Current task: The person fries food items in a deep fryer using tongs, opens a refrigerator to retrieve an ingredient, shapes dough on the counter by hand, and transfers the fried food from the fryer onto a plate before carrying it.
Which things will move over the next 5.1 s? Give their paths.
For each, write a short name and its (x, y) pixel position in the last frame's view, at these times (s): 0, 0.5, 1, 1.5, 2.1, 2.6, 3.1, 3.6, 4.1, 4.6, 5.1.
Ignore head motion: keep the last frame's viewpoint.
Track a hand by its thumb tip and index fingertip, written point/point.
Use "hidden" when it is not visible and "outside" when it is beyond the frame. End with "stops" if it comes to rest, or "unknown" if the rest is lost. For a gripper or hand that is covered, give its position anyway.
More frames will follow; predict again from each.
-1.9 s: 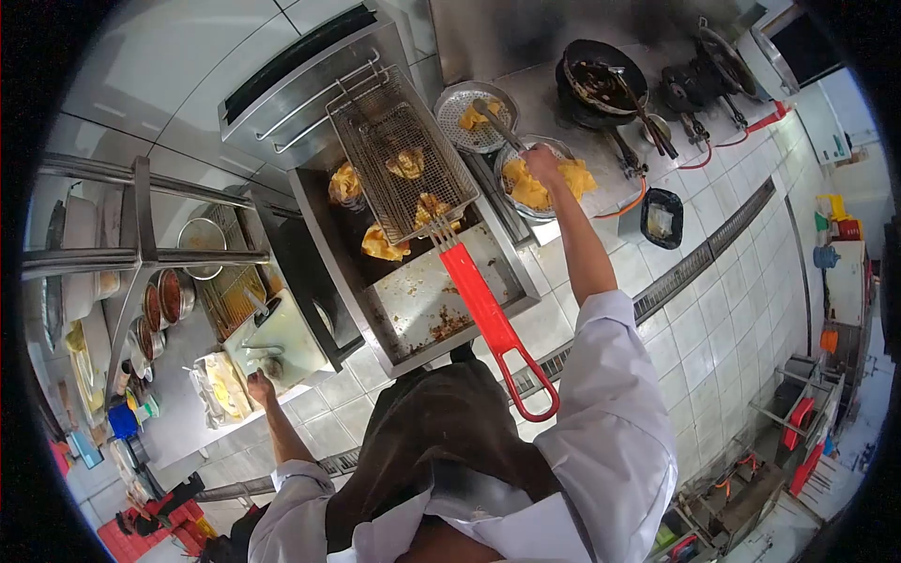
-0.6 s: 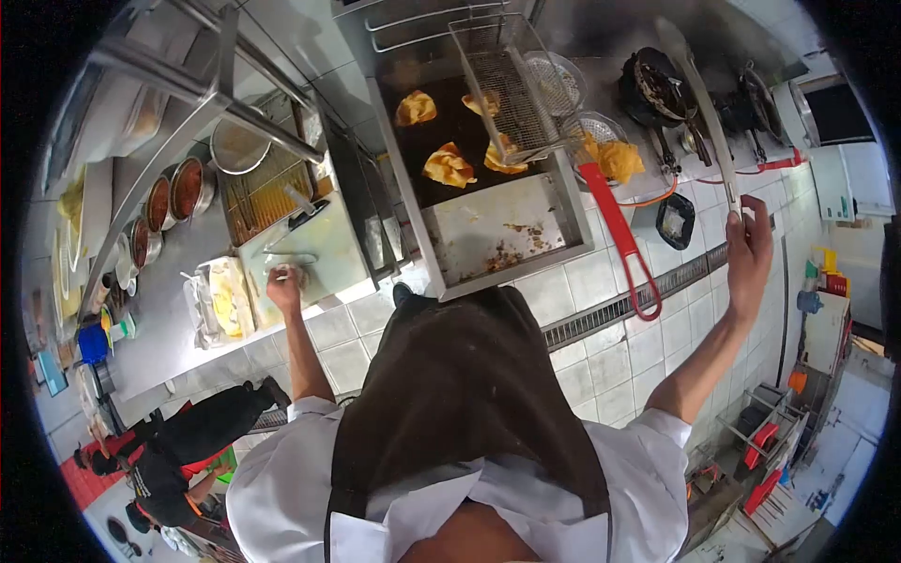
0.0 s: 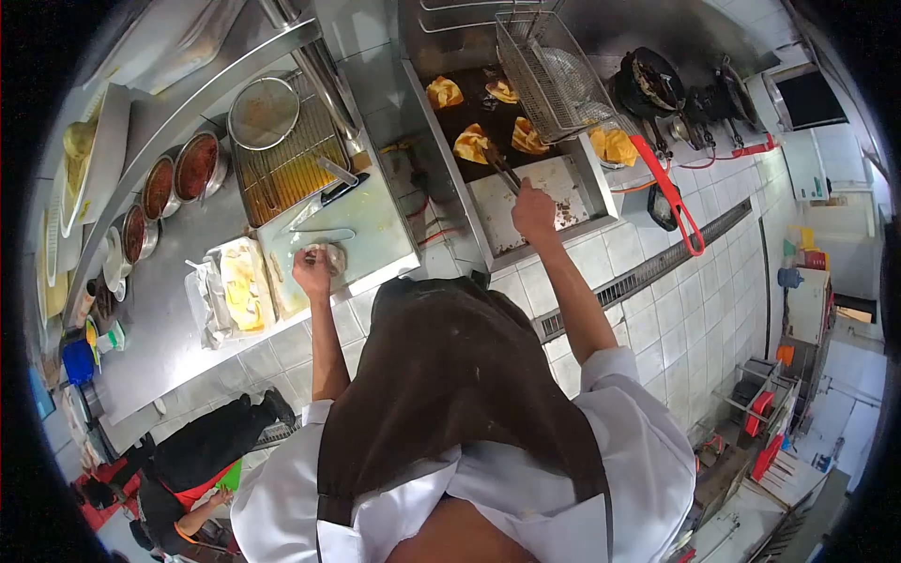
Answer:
metal tongs: (504, 170) (531, 169) (531, 153) (533, 150) (491, 148) (473, 144) (485, 140) (504, 110) (507, 112) (473, 122) (457, 110)
golden fried wonton: (473, 144) (464, 129) (464, 129) (464, 129) (464, 129) (455, 122) (462, 103) (453, 86) stops
golden fried wonton: (529, 137) (529, 135) (530, 128) (524, 113) (469, 108) (455, 114) (465, 103) hidden hidden hidden hidden
golden fried wonton: (503, 91) (503, 91) (503, 91) (503, 91) (503, 91) (503, 91) (503, 91) (509, 78) (502, 81) (445, 89) hidden
right hand: (523, 200)/(532, 181) (528, 196)/(528, 202) (520, 170)/(519, 173) (527, 164)/(526, 168) (497, 184)/(499, 186) (483, 176)/(486, 182) (493, 171)/(496, 176) (498, 141)/(499, 149) (499, 134)/(499, 137) (480, 156)/(481, 163) (464, 136)/(468, 140)

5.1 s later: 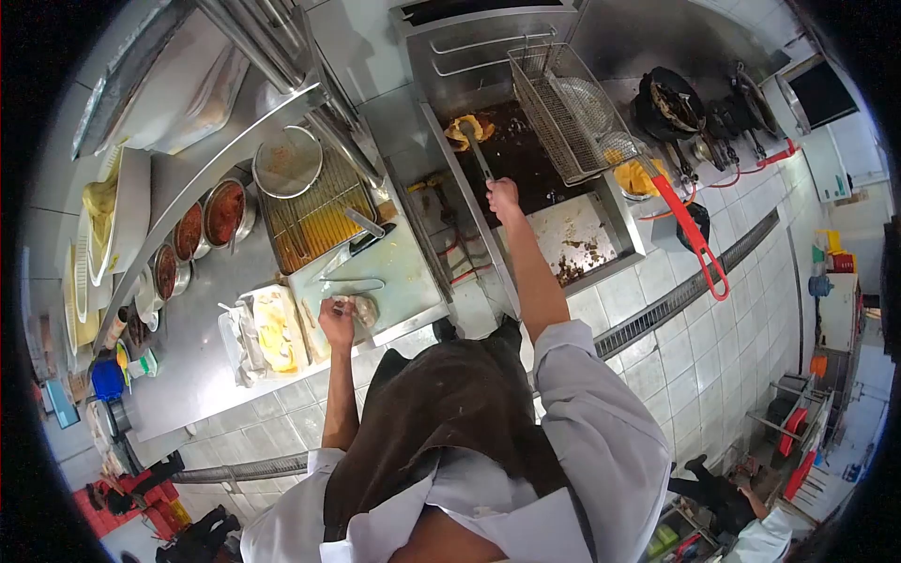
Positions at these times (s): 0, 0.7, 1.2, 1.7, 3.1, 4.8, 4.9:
metal tongs: (479, 155) (508, 177) (512, 189) (518, 184) (683, 173) hidden hidden
golden fried wonton: (467, 132) (488, 133) (488, 147) (495, 139) (685, 156) hidden hidden
left hand: (351, 302)/(343, 305) (351, 302)/(342, 305) (356, 302)/(348, 302) (359, 297)/(351, 300) (397, 351)/(384, 355) (518, 370)/(515, 368) (537, 379)/(532, 378)
right hand: (487, 181)/(492, 185) (527, 220)/(538, 209) (531, 230)/(542, 220) (540, 228)/(554, 215) (685, 206)/(692, 199) (640, 222)/(635, 216) (629, 224)/(625, 214)

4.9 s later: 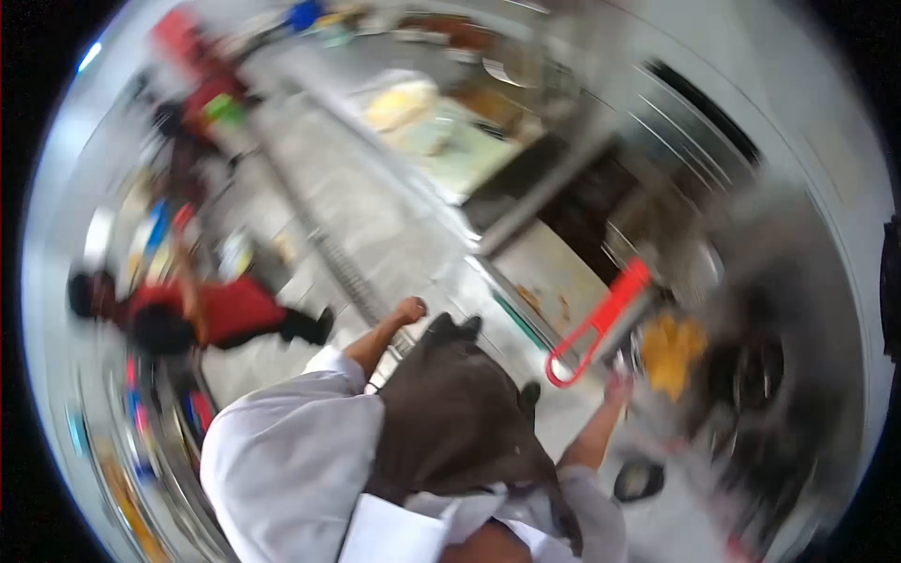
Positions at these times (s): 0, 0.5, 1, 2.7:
metal strainer of fried wontons: (667, 352) (670, 346) (663, 361) (544, 456)
left hand: (424, 312)/(425, 311) (448, 398)/(446, 394) (528, 403)/(532, 397) (402, 454)/(406, 452)
right hand: (613, 374)/(621, 367) (643, 363)/(635, 371) (644, 388)/(644, 391) (538, 512)/(557, 491)

